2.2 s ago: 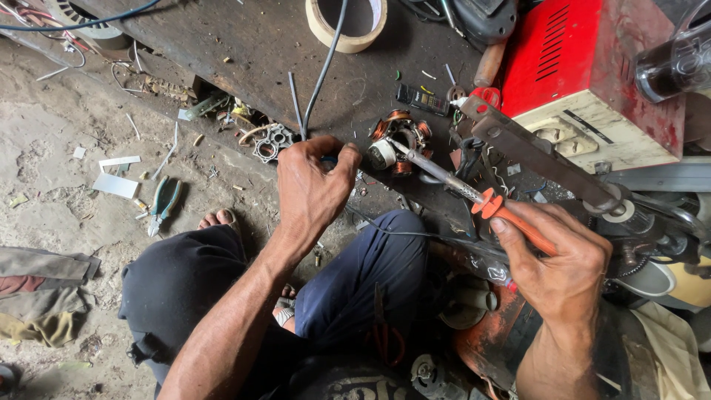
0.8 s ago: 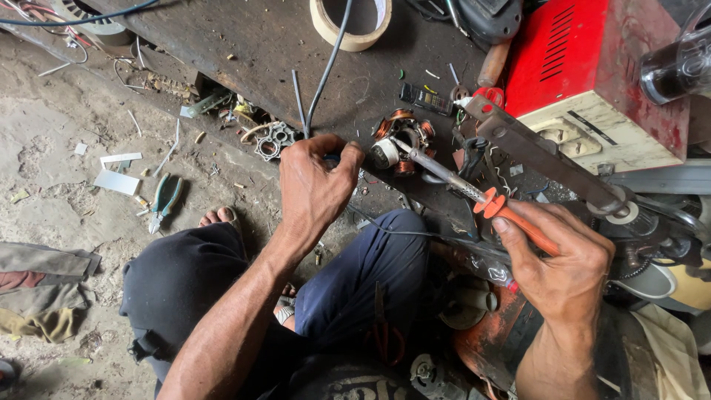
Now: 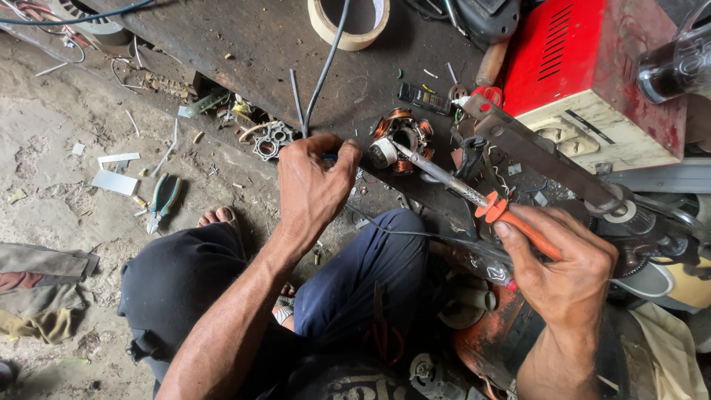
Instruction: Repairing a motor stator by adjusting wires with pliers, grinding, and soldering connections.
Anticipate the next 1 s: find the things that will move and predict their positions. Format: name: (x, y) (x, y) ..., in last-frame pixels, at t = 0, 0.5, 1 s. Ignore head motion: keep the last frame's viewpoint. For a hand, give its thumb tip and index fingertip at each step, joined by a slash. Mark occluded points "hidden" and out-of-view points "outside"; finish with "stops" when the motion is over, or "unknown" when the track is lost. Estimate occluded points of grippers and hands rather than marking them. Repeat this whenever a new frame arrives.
orange-handled soldering iron: (482, 201) (495, 207) (462, 220)
small blue-handled tool: (329, 158) (294, 148) (360, 268)
left hand: (349, 147)/(352, 154) (321, 125)/(326, 121) (360, 288)/(369, 285)
right hand: (503, 230)/(510, 208) (510, 236)/(525, 217) (483, 260)/(475, 238)

